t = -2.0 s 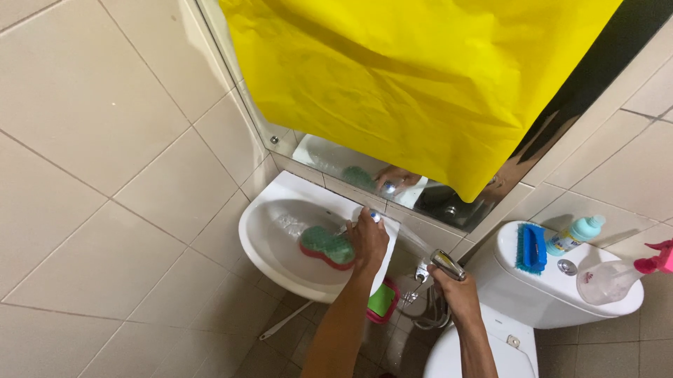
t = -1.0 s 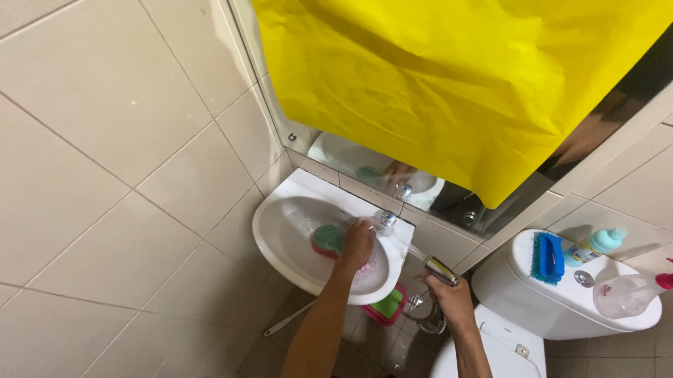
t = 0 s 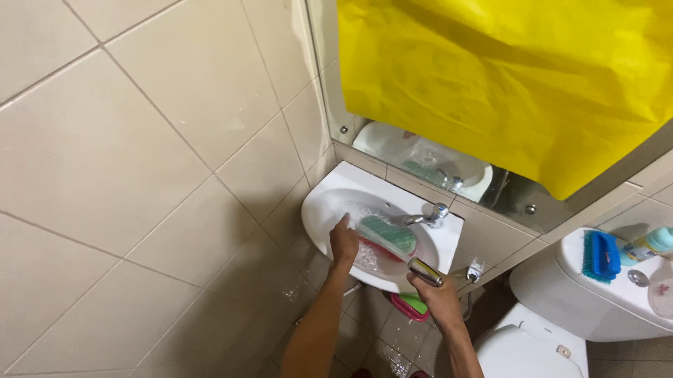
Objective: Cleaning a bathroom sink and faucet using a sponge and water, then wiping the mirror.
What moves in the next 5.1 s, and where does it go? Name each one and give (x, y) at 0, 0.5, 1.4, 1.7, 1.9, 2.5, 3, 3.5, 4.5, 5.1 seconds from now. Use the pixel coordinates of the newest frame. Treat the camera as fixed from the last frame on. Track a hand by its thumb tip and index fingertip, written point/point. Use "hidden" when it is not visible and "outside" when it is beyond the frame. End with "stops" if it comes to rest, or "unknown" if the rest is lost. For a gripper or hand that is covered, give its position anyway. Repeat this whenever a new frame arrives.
chrome handheld bidet sprayer: (426, 273) (407, 281) (408, 304) (422, 316) (439, 328) (469, 349) (477, 366) (457, 361) (388, 330) (370, 309)
left hand: (350, 230)/(345, 214) (347, 252)/(332, 237) (348, 278)/(351, 255) (376, 290)/(377, 274) (385, 294)/(387, 282) (413, 298)/(416, 285) (418, 300)/(421, 286) (396, 293)/(405, 286) (329, 254)/(330, 243) (320, 256)/(311, 228)
right hand: (410, 277)/(411, 281) (393, 287)/(394, 284) (397, 309)/(399, 304) (410, 320)/(414, 315) (426, 329)/(430, 321) (455, 348)/(455, 342) (461, 365)/(461, 364) (443, 362)/(443, 358) (375, 332)/(380, 336) (356, 309)/(364, 319)

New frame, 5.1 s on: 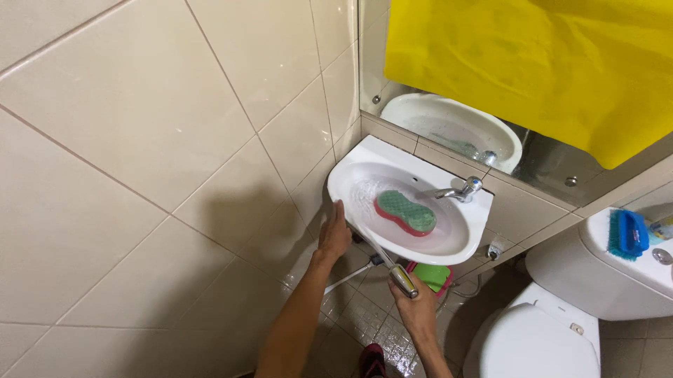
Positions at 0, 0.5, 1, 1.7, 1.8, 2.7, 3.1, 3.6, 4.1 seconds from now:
chrome handheld bidet sprayer: (404, 281) (416, 276) (452, 285) (483, 294) (485, 293) (544, 251) (532, 239) (510, 242) (495, 251)
left hand: (347, 230)/(337, 201) (369, 244)/(367, 223) (414, 269)/(408, 253) (441, 244)/(438, 233) (447, 243)/(443, 227) (539, 238)/(540, 242) (562, 239)/(549, 239) (530, 245)/(526, 237) (505, 253)/(505, 245)
right hand: (390, 281)/(397, 290) (401, 275)/(405, 279) (439, 280)/(442, 279) (473, 289)/(473, 289) (474, 288)/(475, 286) (548, 241)/(551, 248) (541, 242)/(541, 235) (525, 245)/(531, 231) (496, 260)/(506, 240)

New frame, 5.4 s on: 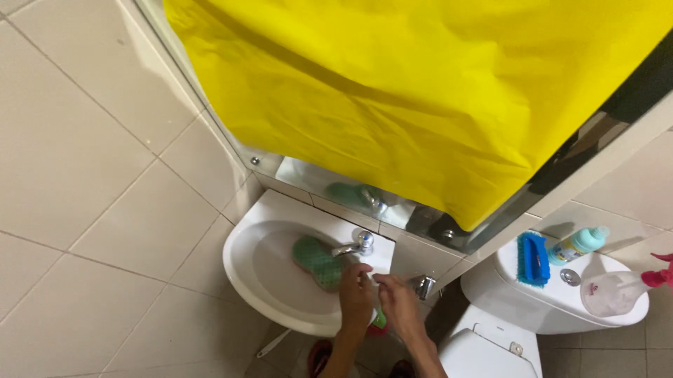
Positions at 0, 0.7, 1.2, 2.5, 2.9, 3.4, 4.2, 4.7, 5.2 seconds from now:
green and red sponge: (319, 262) (316, 259) (309, 283) (306, 215) (317, 218) (286, 209) (308, 219) (288, 214) (264, 224)
left hand: (365, 275)/(369, 269) (306, 281)/(316, 253) (298, 296)/(314, 267) (290, 223)/(299, 199) (301, 227)/(307, 214) (270, 212)/(276, 203) (290, 227)/(299, 214) (270, 218)/(278, 209) (244, 231)/(249, 222)
right hand: (383, 291)/(374, 279) (313, 291)/(315, 264) (296, 289)/(313, 267) (311, 231)/(303, 203) (326, 241)/(320, 212) (297, 233)/(289, 204) (316, 238)/(309, 215) (294, 233)/(287, 208) (274, 255)/(262, 222)

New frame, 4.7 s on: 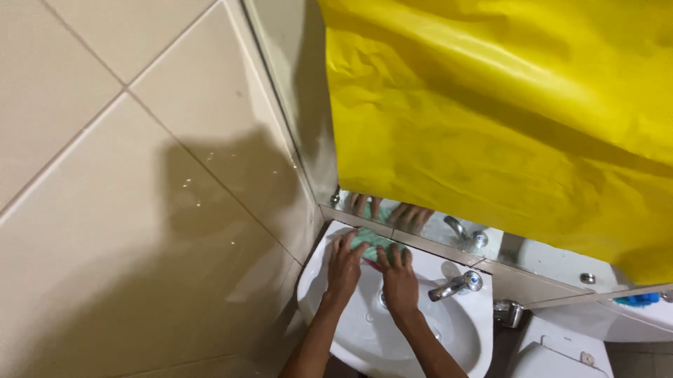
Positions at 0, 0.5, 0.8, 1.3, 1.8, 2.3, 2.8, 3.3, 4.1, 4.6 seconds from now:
green and red sponge: (371, 247) (343, 260) (337, 271) (332, 295) (371, 335) (413, 347) (421, 335) (418, 351) (465, 327) (465, 315)
left hand: (357, 256)/(366, 244) (331, 273)/(336, 263) (327, 286)/(329, 277) (325, 305)/(326, 292) (356, 334)/(360, 327) (402, 356)/(410, 340) (409, 341)/(417, 320) (409, 356)/(412, 339) (454, 334)/(446, 320) (449, 317)/(443, 301)
right hand: (391, 273)/(380, 245) (365, 296)/(351, 261) (347, 312)/(345, 269) (343, 315)/(337, 289) (375, 343)/(371, 328) (427, 348)/(422, 342) (424, 348)/(423, 321) (435, 355)/(427, 342) (490, 350)/(476, 326) (486, 333)/(479, 309)

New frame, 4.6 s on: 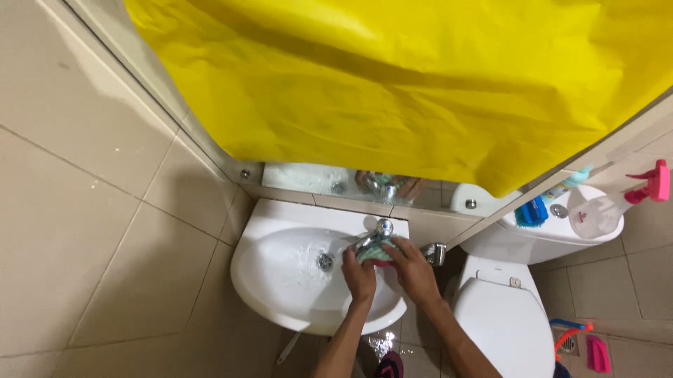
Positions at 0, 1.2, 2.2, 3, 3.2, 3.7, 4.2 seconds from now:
green and red sponge: (377, 253) (392, 270) (370, 309) (385, 285) (385, 263) (368, 215) (369, 227)
left hand: (368, 259)/(360, 246) (387, 280)/(379, 267) (362, 323)/(357, 306) (366, 307)/(379, 287) (369, 290)/(378, 266) (356, 230)/(369, 209) (359, 242)/(363, 216)
right hand: (394, 264)/(384, 244) (398, 283)/(390, 265) (371, 326)/(369, 308) (394, 298)/(402, 272) (399, 270)/(401, 251) (379, 235)/(384, 211) (373, 241)/(381, 222)

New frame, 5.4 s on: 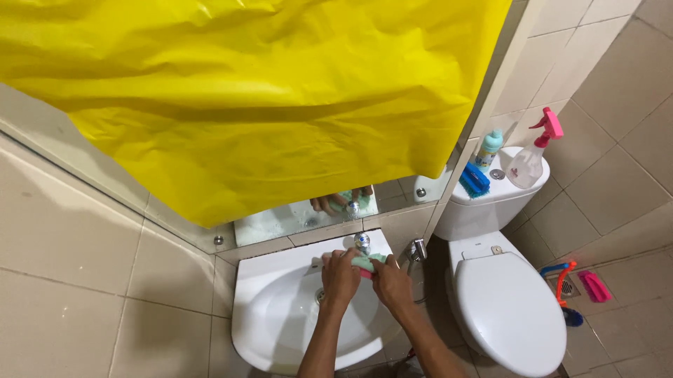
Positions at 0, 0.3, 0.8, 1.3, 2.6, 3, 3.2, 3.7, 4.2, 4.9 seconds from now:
green and red sponge: (366, 265) (365, 272) (363, 276) (370, 264) (382, 264) (389, 269) (396, 279) (406, 318) (406, 329) (369, 360)
left hand: (354, 268)/(358, 253) (356, 284)/(355, 264) (348, 293)/(342, 278) (368, 284)/(358, 270) (386, 288)/(372, 265) (392, 295)/(380, 269) (393, 304)/(388, 281) (386, 326)/(394, 310) (387, 342)/(393, 320) (349, 367)/(356, 352)
right hand: (376, 274)/(371, 260) (377, 279)/(370, 266) (376, 283)/(370, 269) (392, 266)/(375, 250) (400, 259)/(388, 241) (399, 272)/(387, 251) (407, 285)/(395, 262) (410, 329)/(420, 308) (421, 341)/(419, 312) (375, 366)/(380, 344)

